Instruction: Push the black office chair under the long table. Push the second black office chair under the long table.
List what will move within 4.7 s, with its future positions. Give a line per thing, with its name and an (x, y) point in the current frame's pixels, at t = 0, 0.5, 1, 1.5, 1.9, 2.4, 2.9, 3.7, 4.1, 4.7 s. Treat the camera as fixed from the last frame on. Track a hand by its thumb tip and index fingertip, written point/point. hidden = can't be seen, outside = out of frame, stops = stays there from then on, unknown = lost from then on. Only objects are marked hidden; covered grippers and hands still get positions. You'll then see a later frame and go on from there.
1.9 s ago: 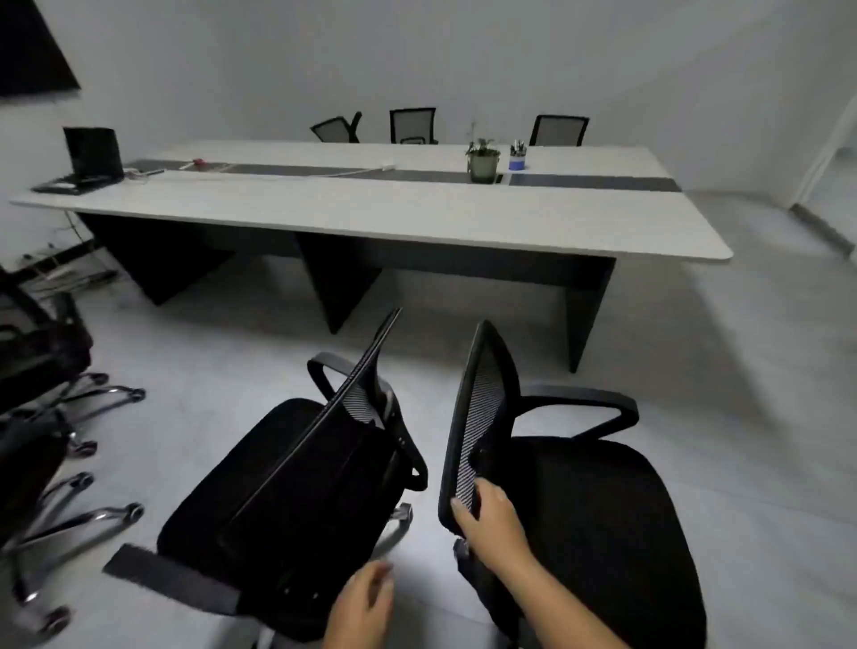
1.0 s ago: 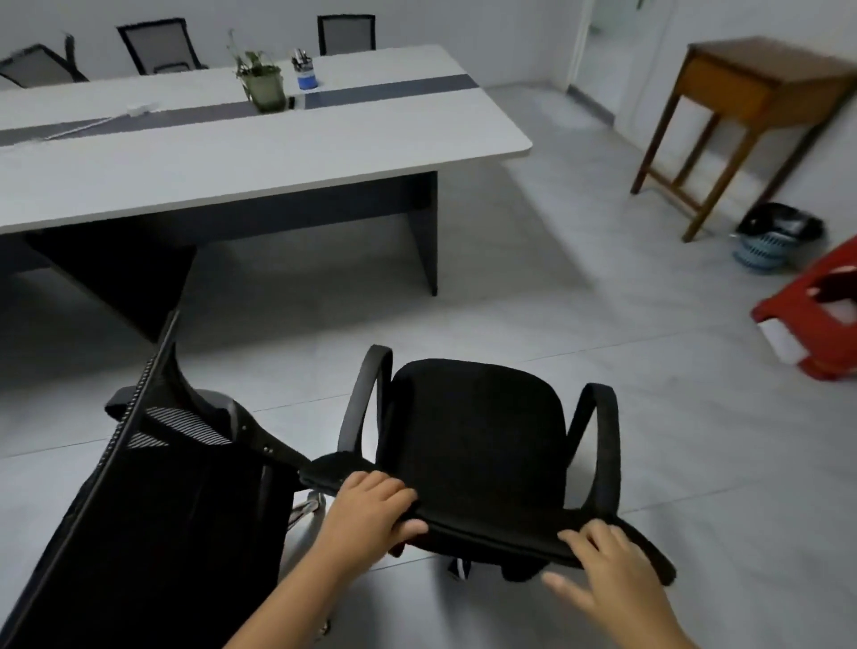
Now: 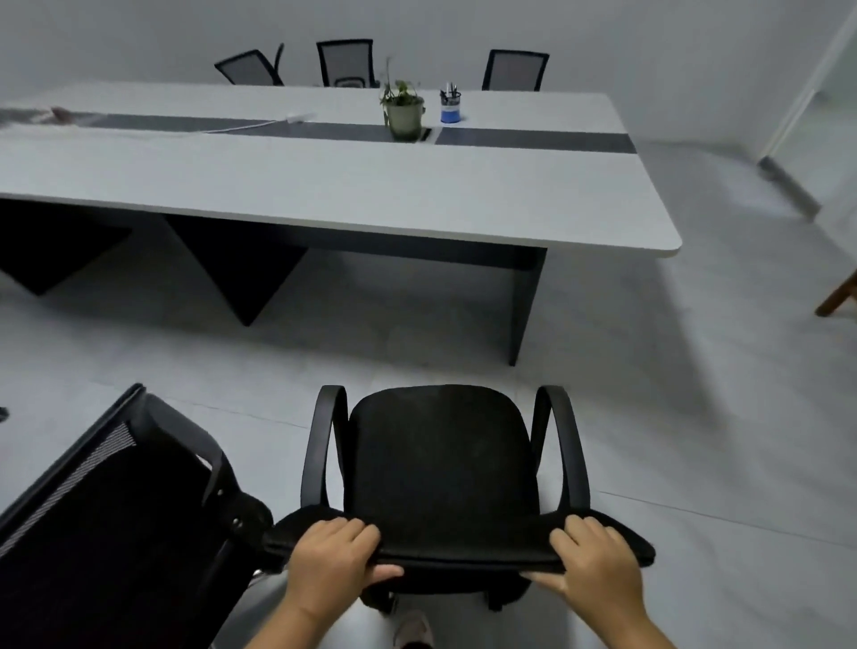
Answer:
black office chair: (445, 484) (437, 361) (429, 301) (420, 288) (427, 279) (449, 269) (443, 270) (385, 299) stops
left hand: (411, 538)/(360, 550) (424, 335)/(392, 362) (404, 250)/(379, 278) (393, 230)/(372, 248) (403, 212)/(389, 229) (416, 202)/(402, 212) (404, 201)/(401, 218) (452, 578)/(435, 593) outside outside
right hand: (522, 543)/(562, 556) (500, 379)/(529, 366) (459, 299)/(486, 288) (446, 281)/(470, 268) (462, 262)/(477, 248) (466, 219)/(489, 234) (449, 242)/(449, 226) (385, 453)/(360, 459) (327, 586)/(298, 596) outside

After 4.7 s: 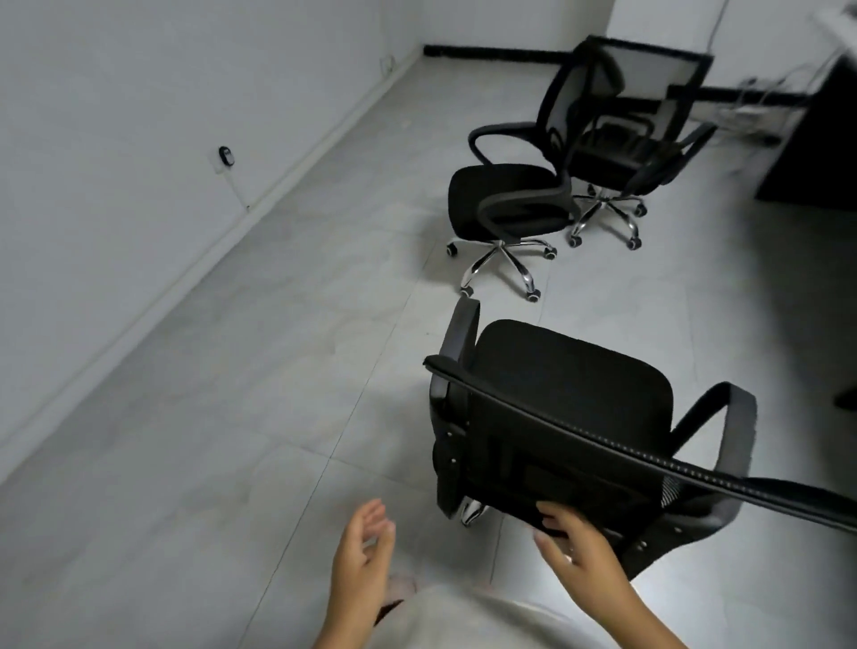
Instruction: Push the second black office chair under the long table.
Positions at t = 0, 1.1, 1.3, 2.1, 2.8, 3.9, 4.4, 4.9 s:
black office chair: (562, 435) (551, 427) (545, 420) (567, 383) (714, 379) outside outside outside
left hand: (384, 523)/(379, 496) (506, 359)/(465, 362) (482, 331)/(447, 329) (545, 255)/(522, 259) (689, 266)/(675, 243) outside outside outside
right hand: (532, 537)/(531, 505) (591, 488)/(682, 500) (564, 428)/(617, 491) (593, 349)/(617, 430) (773, 296)/(784, 374) outside outside outside

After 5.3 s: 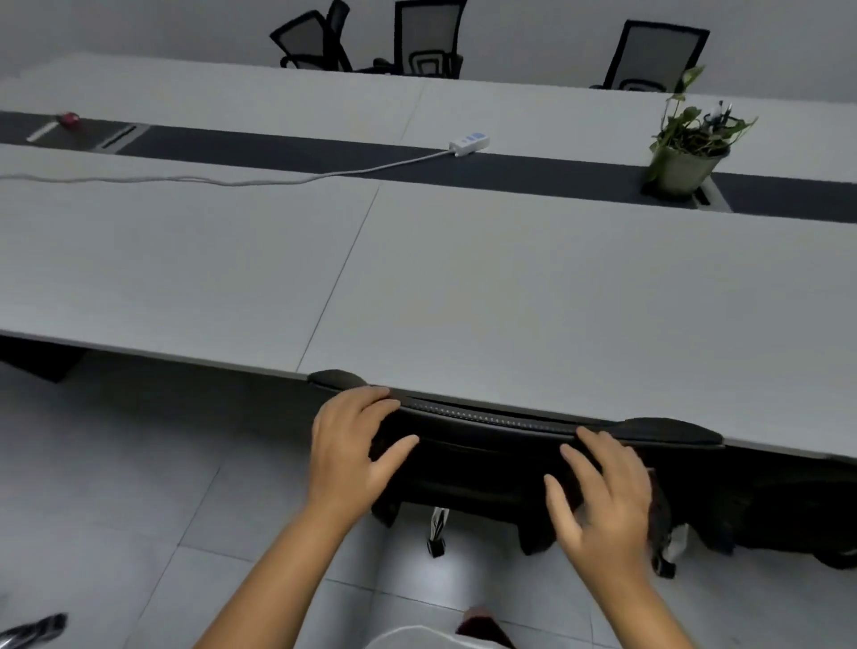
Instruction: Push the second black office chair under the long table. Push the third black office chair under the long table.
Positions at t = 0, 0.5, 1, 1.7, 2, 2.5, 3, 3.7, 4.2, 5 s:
black office chair: (475, 462) (464, 435) stops
left hand: (415, 427)/(393, 409) outside outside unknown
right hand: (553, 461)/(556, 443) (389, 593)/(355, 577) outside outside outside outside unknown

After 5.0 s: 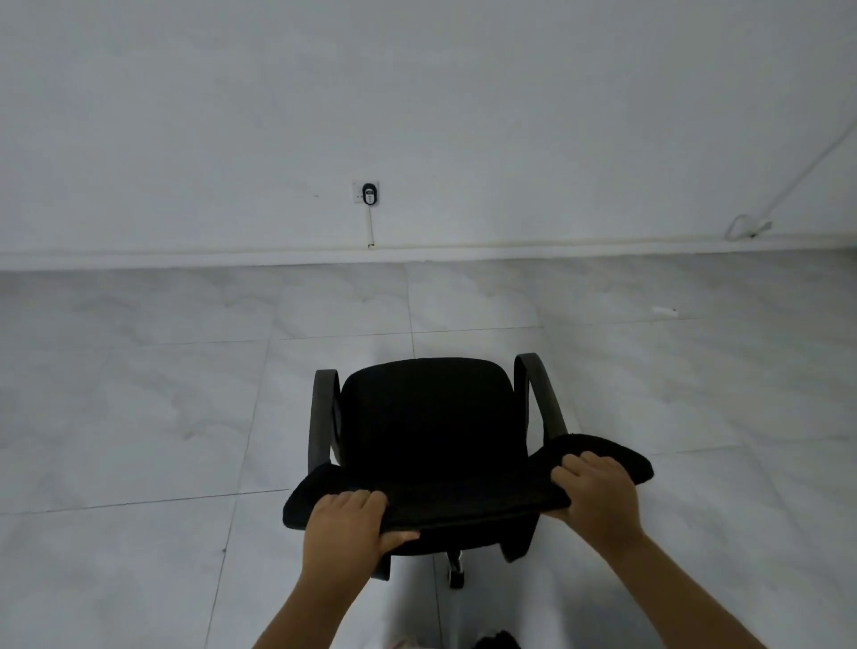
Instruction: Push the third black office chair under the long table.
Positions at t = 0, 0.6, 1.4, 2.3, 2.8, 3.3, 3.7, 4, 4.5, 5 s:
black office chair: (439, 458) (408, 391) (349, 357) (293, 328) (199, 372) (91, 453) (1, 611) outside outside hidden
left hand: (433, 520)/(376, 540) (481, 376)/(435, 411) (418, 297)/(416, 328) (336, 229)/(355, 273) (221, 252)/(255, 298) (84, 322)/(147, 364) outside/(61, 492) outside outside outside
right hand: (538, 525)/(564, 499) (511, 363)/(516, 336) (411, 267)/(407, 244) (304, 237)/(292, 219) (193, 267)/(165, 255) (52, 352)/(4, 351) outside outside outside unknown

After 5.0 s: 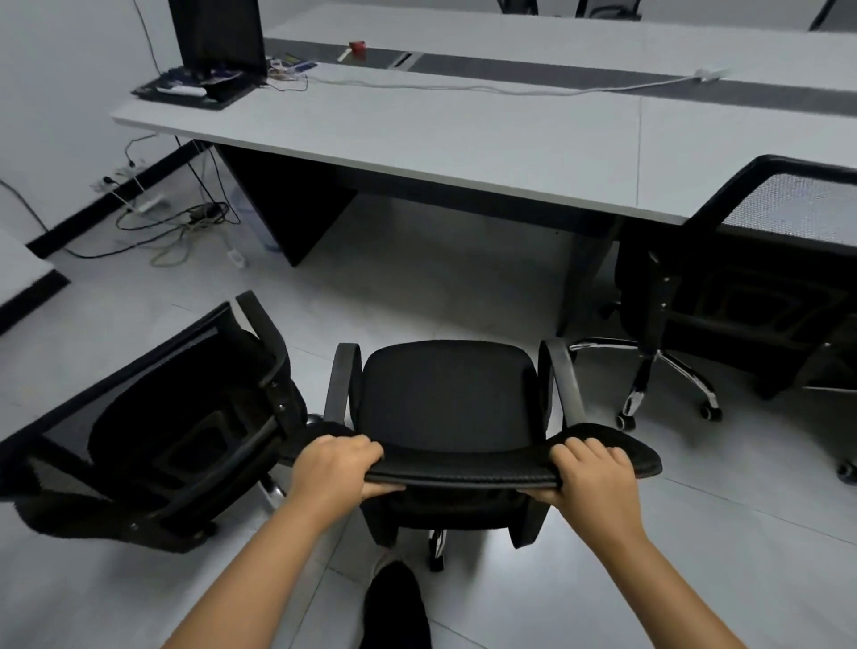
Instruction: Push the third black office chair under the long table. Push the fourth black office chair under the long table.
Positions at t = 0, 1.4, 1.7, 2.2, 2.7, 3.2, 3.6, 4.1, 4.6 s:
black office chair: (451, 435) (482, 276) (507, 270) (510, 274) (455, 256) stops
black office chair: (167, 442) (167, 442) (167, 442) (167, 442) (167, 442) (167, 442) (167, 442) (167, 442) (177, 427)
left hand: (400, 511)/(370, 482) (438, 213)/(424, 194) (467, 193)/(451, 174) (476, 183)/(458, 178) (395, 263)/(391, 264) (349, 505)/(338, 500) (283, 643)/outside outside (14, 496)/outside
right hand: (526, 486)/(567, 477) (508, 217)/(534, 213) (541, 218)/(556, 196) (539, 201)/(556, 195) (449, 221)/(446, 223) (369, 400)/(350, 397) (298, 476)/(283, 471) (73, 416)/(23, 405) (41, 375)/(133, 385)

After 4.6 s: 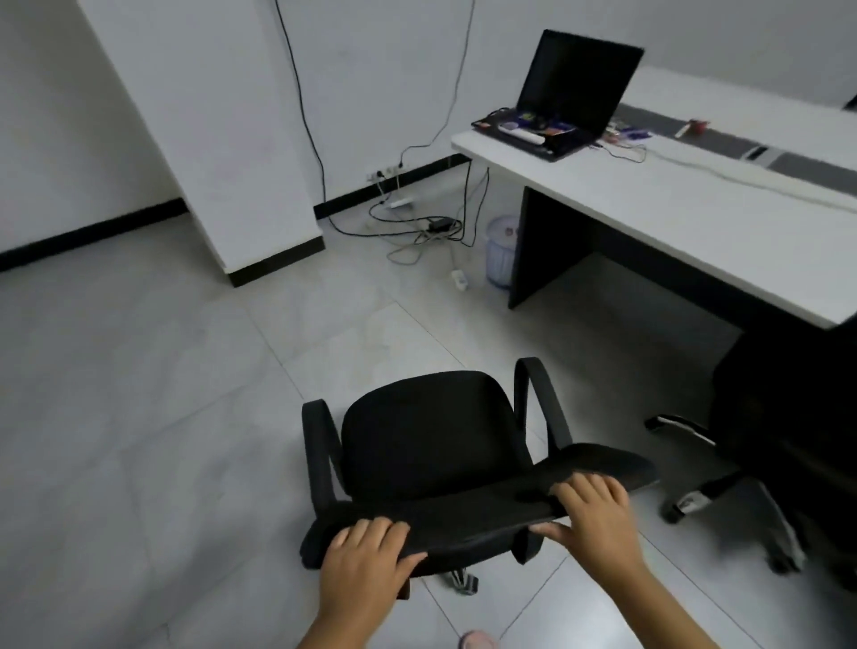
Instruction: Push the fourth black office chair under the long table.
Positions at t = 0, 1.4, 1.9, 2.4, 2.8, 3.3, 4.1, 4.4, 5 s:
black office chair: (439, 475) (469, 373) (466, 360) (480, 347) (501, 327) (514, 318) (529, 318) (555, 315) (571, 309)
left hand: (424, 582)/(403, 554) (416, 346)/(408, 323) (386, 300)/(390, 278) (401, 264)/(406, 246) (429, 237)/(437, 221) (455, 219)/(464, 205) (469, 212)/(472, 195) (507, 217)/(508, 199) (551, 208)/(555, 192)
right hand: (528, 494)/(554, 511) (481, 326)/(513, 344) (450, 300)/(475, 322) (451, 253)/(470, 290) (480, 216)/(491, 258) (496, 248)/(519, 245) (498, 239)/(517, 236) (547, 240)/(569, 237) (603, 220)/(628, 220)

